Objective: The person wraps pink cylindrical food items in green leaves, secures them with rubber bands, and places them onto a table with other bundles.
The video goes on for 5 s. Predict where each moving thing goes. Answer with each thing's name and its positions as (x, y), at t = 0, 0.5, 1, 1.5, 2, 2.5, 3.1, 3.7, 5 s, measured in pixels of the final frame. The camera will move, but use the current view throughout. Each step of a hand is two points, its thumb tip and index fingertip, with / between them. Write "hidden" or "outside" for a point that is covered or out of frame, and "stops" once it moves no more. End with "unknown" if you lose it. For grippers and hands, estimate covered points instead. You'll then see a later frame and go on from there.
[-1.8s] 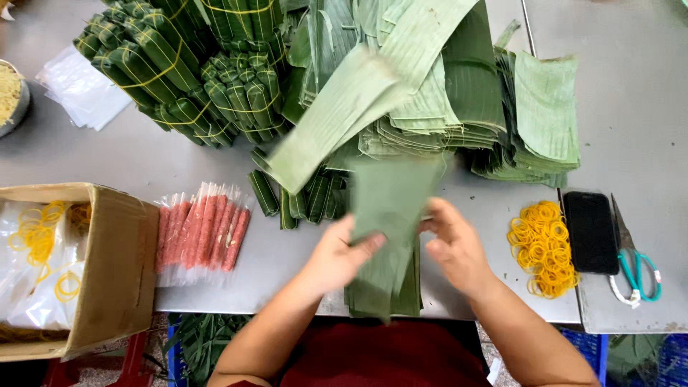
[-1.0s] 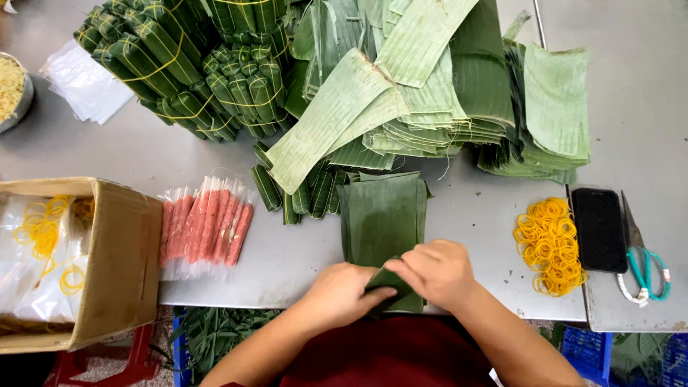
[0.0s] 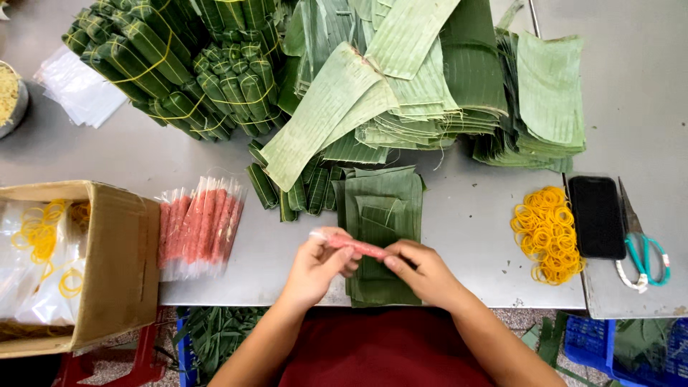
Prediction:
pink sausage stick in plastic: (356, 246) (379, 253) hidden hidden hidden hidden hidden hidden hidden
banana leaf wrapper: (383, 189) (383, 189) (383, 189) (383, 189) (383, 189) (380, 219) (385, 216) (377, 200) (374, 264)
left hand: (345, 248)/(348, 240) (363, 255)/(357, 251) (379, 252)/(377, 242) (370, 262)/(379, 247) (359, 291)/(373, 276) (374, 236)/(368, 222) (376, 238)/(375, 228) (366, 215)/(368, 199) (381, 299)/(378, 215)
right hand: (388, 260)/(384, 256) (394, 255)/(401, 251) (391, 260)/(388, 242) (395, 247)/(383, 230) (393, 272)/(386, 251) (388, 254)/(390, 231) (390, 244)/(387, 226) (393, 217)/(387, 200) (391, 287)/(386, 229)

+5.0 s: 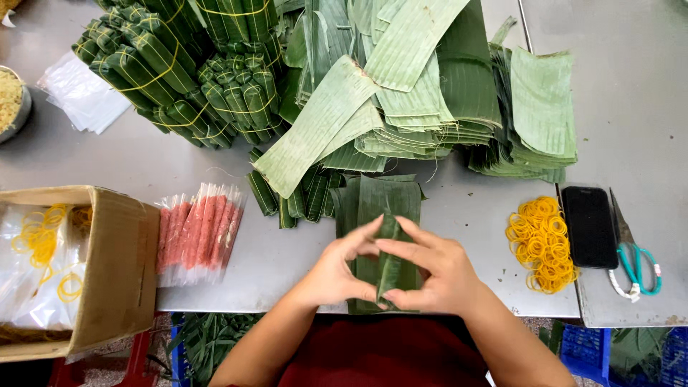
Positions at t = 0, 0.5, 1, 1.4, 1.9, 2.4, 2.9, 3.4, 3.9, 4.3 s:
banana leaf wrapper: (388, 259) (396, 285) (399, 269) (419, 289) (391, 263) (376, 242) (391, 270) (386, 282) (370, 251) (321, 219)
yellow rubber band: hidden hidden hidden hidden hidden hidden (542, 232) (412, 243) (372, 254) (360, 251)
left hand: (382, 303)/(380, 220) (377, 287)/(404, 256) (394, 307)/(396, 241) (408, 315)/(414, 247) (401, 296)/(387, 227) (391, 277)/(364, 207) (398, 306)/(388, 227) (384, 324)/(388, 238) (369, 286)/(369, 212) (331, 251)/(313, 192)
right hand: (392, 291)/(387, 234) (383, 287)/(380, 273) (407, 255)/(399, 238) (421, 252)/(409, 251) (540, 231)/(545, 229) (538, 226)/(542, 226) (536, 226)/(539, 223) (426, 231)/(422, 243) (382, 295)/(382, 291) (415, 303)/(404, 296)

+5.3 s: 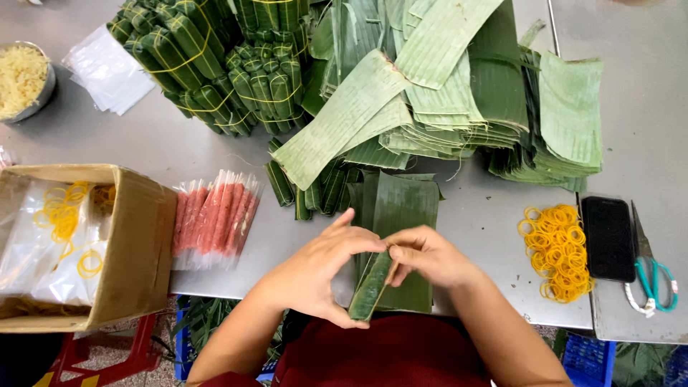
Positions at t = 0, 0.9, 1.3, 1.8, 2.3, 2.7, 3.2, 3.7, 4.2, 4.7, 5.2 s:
banana leaf wrapper: (371, 284) (310, 189) stops
pale banana leaf strips: (342, 117) (392, 194) (420, 266) (388, 296) (424, 238) (393, 236) (397, 232) (399, 234) (400, 229) (401, 229) (408, 254)
pink sausage stick in plastic: hidden (243, 223) (243, 223) (243, 223) (243, 223) (229, 203) (385, 252) (402, 260) hidden hidden hidden
left hand: (362, 327)/(379, 250) (304, 223)/(345, 207) (382, 309)/(399, 282) (396, 286)/(396, 284) (289, 228)/(289, 225) (236, 214)/(213, 195) (360, 240)/(376, 240) (386, 264)/(380, 255) (394, 255)/(390, 245) (391, 296)/(389, 282) (399, 270)/(396, 266)
right hand: (394, 251)/(378, 252) (397, 256)/(393, 244) (440, 252)/(436, 229) (396, 286)/(405, 256) (441, 251)/(439, 239) (379, 286)/(378, 264) (416, 262)/(410, 275) (411, 262)/(417, 256) (405, 264)/(406, 250) (412, 249)/(408, 231) (417, 275)/(414, 262)

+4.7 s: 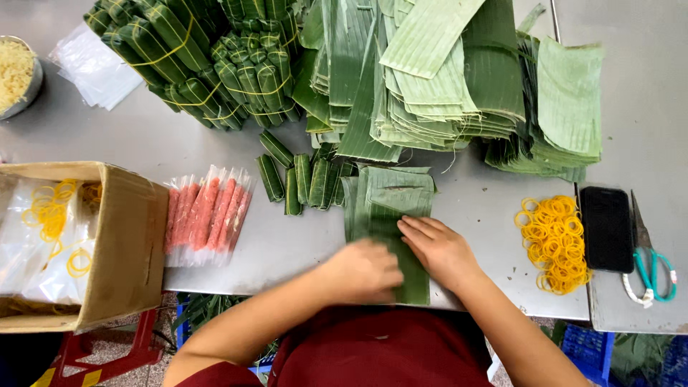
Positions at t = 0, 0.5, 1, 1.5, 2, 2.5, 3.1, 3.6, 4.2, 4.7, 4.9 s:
pale banana leaf strips: (396, 220) (403, 246) (404, 245) hidden hidden hidden hidden hidden hidden hidden hidden
banana leaf wrapper: (399, 183) (399, 183) (399, 183) (391, 232) (397, 208) (394, 234) (349, 277) (343, 262) (382, 305) (413, 280) (432, 288)
left hand: (386, 288)/(383, 275) (394, 262)/(391, 258) (394, 263)/(394, 250) (390, 247)/(389, 233) (390, 220)/(386, 203) (398, 232)/(400, 203) (393, 255)/(395, 221) (395, 275)/(381, 216) (383, 257)/(418, 275) (401, 309)/(402, 238) (398, 313)/(414, 247)
right hand: (407, 240)/(403, 223) (412, 267)/(410, 254) (407, 266)/(406, 245) (405, 246)/(404, 228) (413, 230)/(402, 211) (419, 226)/(410, 205) (392, 291)/(382, 231) (394, 276)/(392, 231) (396, 266)/(397, 262) (424, 245)/(417, 229) (420, 253)/(406, 252)

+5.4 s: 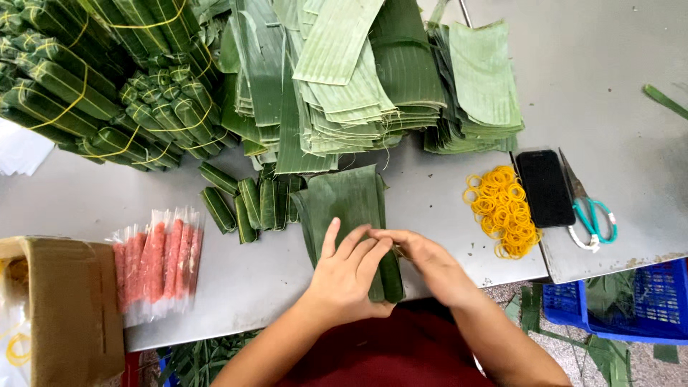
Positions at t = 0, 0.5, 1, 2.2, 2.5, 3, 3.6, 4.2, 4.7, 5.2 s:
banana leaf wrapper: (390, 273) (363, 274) (354, 284) (335, 242) (335, 276) (226, 234) (211, 218) stops
yellow rubber band: hidden (500, 185) (375, 239) (339, 242) (352, 287) hidden hidden hidden hidden hidden
long pale banana leaf strip: (337, 35) (337, 35) (337, 35) (337, 35) (337, 35) (337, 35) (340, 0) (275, 227) (286, 227) (287, 240)
rounded banana leaf piece: hidden hidden hidden hidden hidden hidden hidden outside (314, 112) (318, 213)
left hand: (391, 301)/(385, 235) (370, 311)/(355, 234) (364, 332)/(360, 236) (358, 277)/(311, 212) (341, 314)/(332, 232) (244, 265)/(211, 208) (255, 226)/(252, 191) (257, 217)/(288, 201) (246, 208)/(287, 187) (277, 222)/(289, 201)
right hand: (416, 240)/(384, 239) (497, 185)/(505, 184) (386, 228)/(385, 236) (355, 274)/(335, 248) (353, 251)/(340, 242) (345, 123)/(337, 92) (337, 72)/(331, 64) (316, 44)/outside (319, 190)/(307, 185) (323, 216)/(319, 177)

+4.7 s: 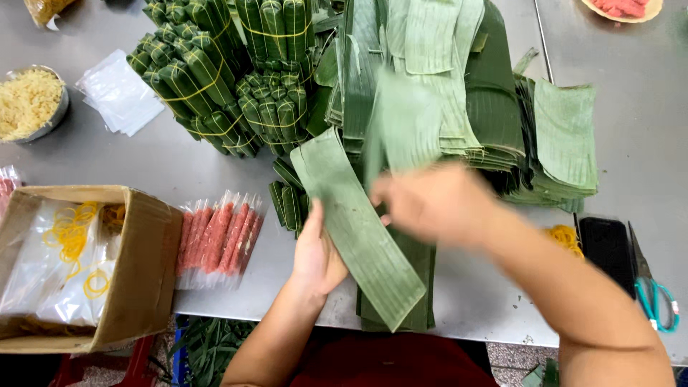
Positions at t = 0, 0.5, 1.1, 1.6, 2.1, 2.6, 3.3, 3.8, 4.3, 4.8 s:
long pale banana leaf strip: (357, 229) (350, 242) (393, 284) (382, 319) (399, 250) (396, 249) (395, 251) (396, 241) (398, 239) (398, 249)
rounded banana leaf piece: (403, 129) (379, 224) (420, 269) (386, 296) (406, 250) (382, 237) (381, 240) (393, 228) (392, 222) (392, 222)
pink sausage stick in plastic: hidden hidden (254, 245) (254, 245) (254, 245) (271, 230) (253, 226) (352, 260) (395, 256) (402, 270)
left hand: (321, 203)/(360, 193) (344, 223)/(355, 206) (386, 263)/(399, 260) (400, 298)/(404, 290) (293, 242)/(292, 245) (247, 223)/(229, 205) (243, 230)/(237, 223) (346, 245)/(356, 237) (369, 245)/(379, 240) (375, 264)/(360, 270)
right hand: (396, 202)/(384, 195) (395, 227)/(394, 190) (421, 272)/(406, 256) (396, 291)/(401, 269) (421, 270)/(415, 250) (384, 289)/(383, 264) (384, 288)/(382, 268) (392, 272)/(387, 258) (419, 268)/(408, 259) (422, 273)/(430, 281)

